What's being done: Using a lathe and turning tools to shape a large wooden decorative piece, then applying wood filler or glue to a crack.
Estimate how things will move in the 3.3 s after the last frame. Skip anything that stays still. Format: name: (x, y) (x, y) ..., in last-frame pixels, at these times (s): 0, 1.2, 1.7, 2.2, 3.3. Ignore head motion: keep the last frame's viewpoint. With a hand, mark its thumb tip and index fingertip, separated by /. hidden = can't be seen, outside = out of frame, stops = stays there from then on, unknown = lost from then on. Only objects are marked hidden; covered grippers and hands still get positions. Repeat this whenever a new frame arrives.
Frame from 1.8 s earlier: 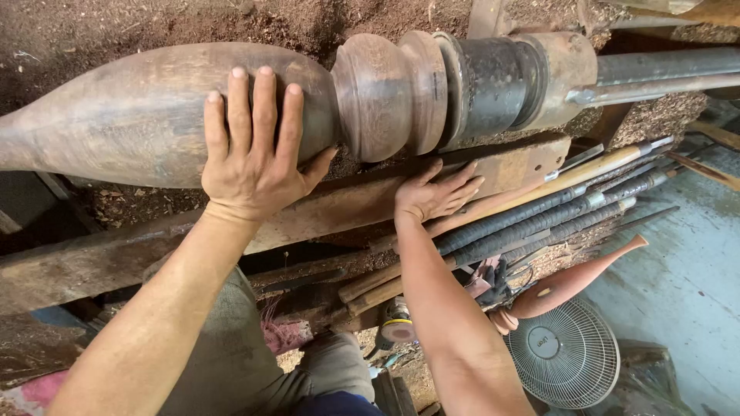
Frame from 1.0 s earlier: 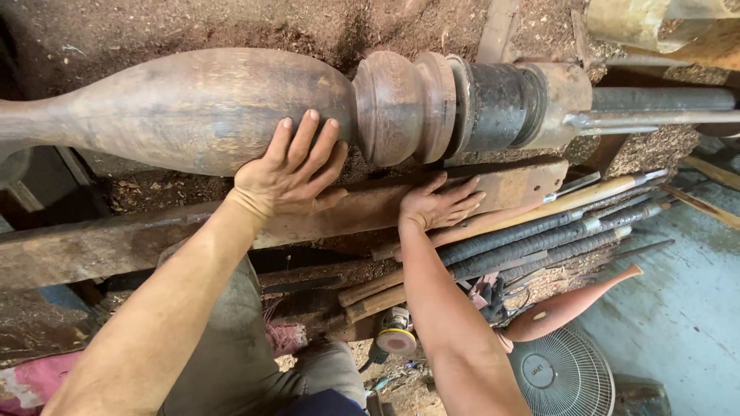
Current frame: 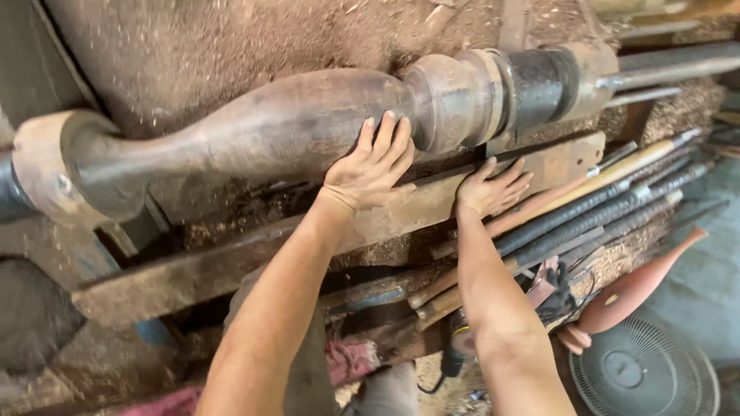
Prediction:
large turned wooden baluster: (295, 125) (319, 89) stops
notched metal tool rest on block: hidden hidden (10, 279) (308, 264) (299, 215)
right hand: (493, 157)/(524, 159) (422, 242)/(432, 228) (587, 317)/(589, 297) (511, 344)/(498, 347) (413, 202)/(398, 199)

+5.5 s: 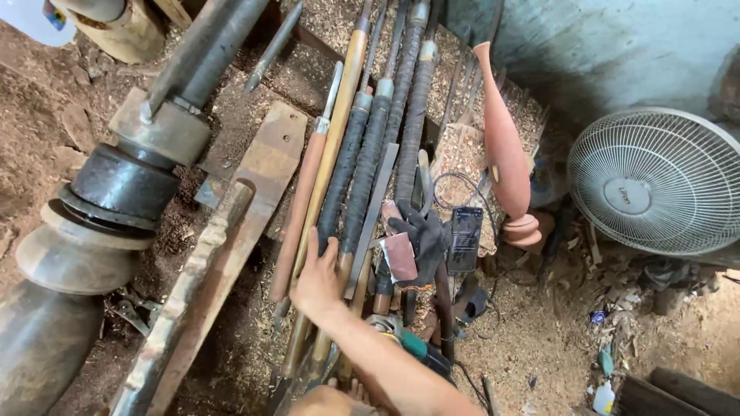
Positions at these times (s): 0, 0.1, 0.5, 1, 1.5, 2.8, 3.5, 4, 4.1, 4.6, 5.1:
large turned wooden baluster: (40, 341) (40, 341) (40, 341) (40, 341) outside hidden outside stops
notched metal tool rest on block: hidden (149, 393) (92, 398) outside outside outside outside outside outside outside outside
turning chisel with black wrapped handle: (342, 168) (342, 162) (350, 123) (438, 116) (373, 228) (407, 235) (390, 239) (391, 254) (393, 251) (408, 238) (431, 258)
right hand: (304, 287)/(322, 224) (305, 287)/(321, 226) (325, 202)/(342, 184) (454, 219)/(405, 207) (345, 275)/(321, 236) (378, 260)/(365, 217) (369, 261)/(359, 212) (378, 272)/(367, 220) (383, 270)/(370, 216) (393, 260)/(377, 206) (405, 293)/(383, 231)

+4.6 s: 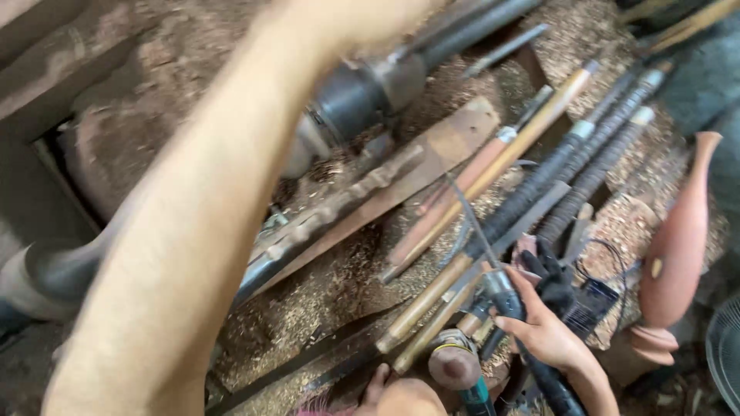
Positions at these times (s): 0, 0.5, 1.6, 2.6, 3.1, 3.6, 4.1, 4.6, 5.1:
notched metal tool rest on block: (266, 266) (206, 296) (171, 338) stops
turning chisel with black wrapped handle: (511, 310) (522, 349) (382, 273) (376, 284) (373, 297) (366, 309) (375, 287) (390, 262) (375, 286)
left hand: (432, 44)/(400, 35) (271, 245)/(269, 230) (287, 235)/(281, 227) (288, 244)/(281, 222) (289, 241)/(283, 219) (291, 240)/(287, 220) (289, 245)/(285, 223) (292, 251)/(284, 229) (290, 253)/(285, 229)
right hand: (497, 323)/(506, 267) (510, 364)/(513, 297) (392, 303)/(349, 245) (387, 314)/(351, 254) (379, 329)/(346, 263) (369, 341)/(346, 272) (386, 319)/(350, 256) (406, 288)/(358, 242) (389, 315)/(345, 256)

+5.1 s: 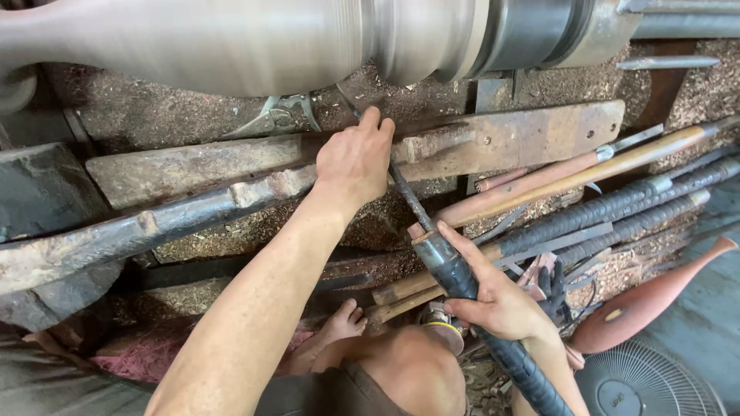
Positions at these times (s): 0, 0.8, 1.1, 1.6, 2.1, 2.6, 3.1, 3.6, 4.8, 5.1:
turning chisel with black wrapped handle: (454, 275) (452, 278) (461, 271) (427, 284) (478, 281) (474, 274) (458, 280) (445, 284) (476, 271) (464, 276)
left hand: (370, 168)/(379, 136) (373, 166)/(379, 136) (373, 164)/(379, 133) (374, 161)/(385, 132) (386, 140)/(385, 130) (381, 143)/(379, 120) (386, 138)/(381, 121) (383, 145)/(383, 119) (385, 148)/(383, 119) (379, 150)/(382, 111)
right hand: (450, 310)/(441, 223) (445, 314)/(441, 225) (456, 308)/(445, 219) (414, 318)/(425, 234) (464, 315)/(463, 234) (471, 309)/(458, 221) (445, 313)/(448, 233) (433, 316)/(439, 239) (472, 303)/(455, 220) (456, 307)/(447, 227)

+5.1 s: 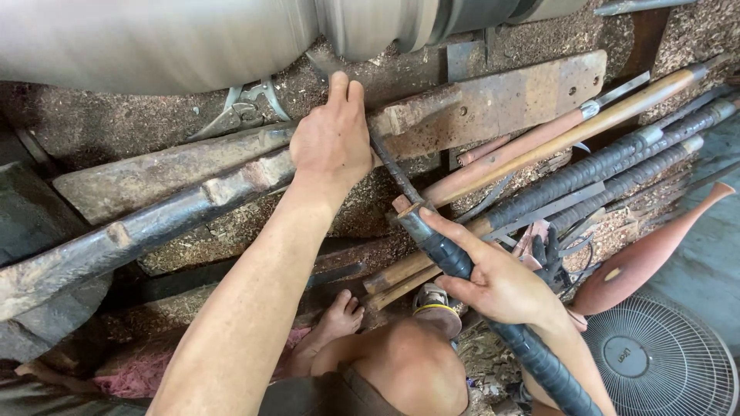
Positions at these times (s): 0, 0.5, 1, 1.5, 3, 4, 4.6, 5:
turning chisel with black wrapped handle: (449, 254) (431, 264) (424, 269) (426, 268) (477, 233) (439, 261) (426, 268) (430, 268)
right hand: (444, 287)/(426, 208) (423, 293)/(417, 223) (412, 297)/(411, 227) (414, 297)/(413, 226) (480, 268)/(448, 200) (430, 291)/(422, 222) (416, 296)/(410, 230) (422, 294)/(415, 228)

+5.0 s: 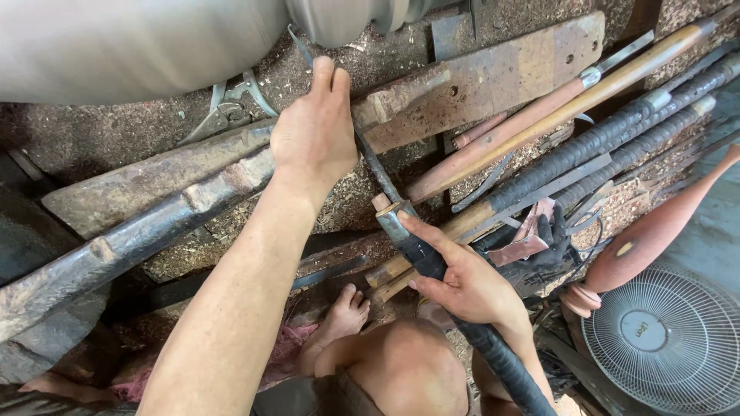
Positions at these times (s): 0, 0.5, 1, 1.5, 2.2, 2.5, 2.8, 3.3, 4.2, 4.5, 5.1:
notched metal tool rest on block: (160, 220) (160, 220) (160, 220) (113, 237) (110, 258) (114, 269) stops
turning chisel with black wrapped handle: (422, 254) (452, 239) (461, 226) (379, 265) (396, 271) (414, 255) (410, 261) (388, 280) (400, 270) (424, 246) (421, 252)
left hand: (325, 129)/(321, 81) (336, 127)/(329, 91) (336, 129)/(329, 95) (306, 152)/(311, 103) (304, 148)/(298, 121) (302, 145)/(296, 127) (303, 150)/(298, 127) (307, 156)/(298, 121) (313, 164)/(305, 123) (315, 159)/(305, 131) (314, 163)/(303, 131)
right hand: (415, 282)/(404, 214) (452, 269)/(424, 199) (458, 265)/(427, 189) (368, 295)/(358, 222) (391, 300)/(367, 228) (413, 288)/(389, 219) (405, 294)/(383, 225) (379, 307)/(365, 237) (392, 300)/(379, 232) (425, 277)/(398, 213) (422, 282)/(396, 219)

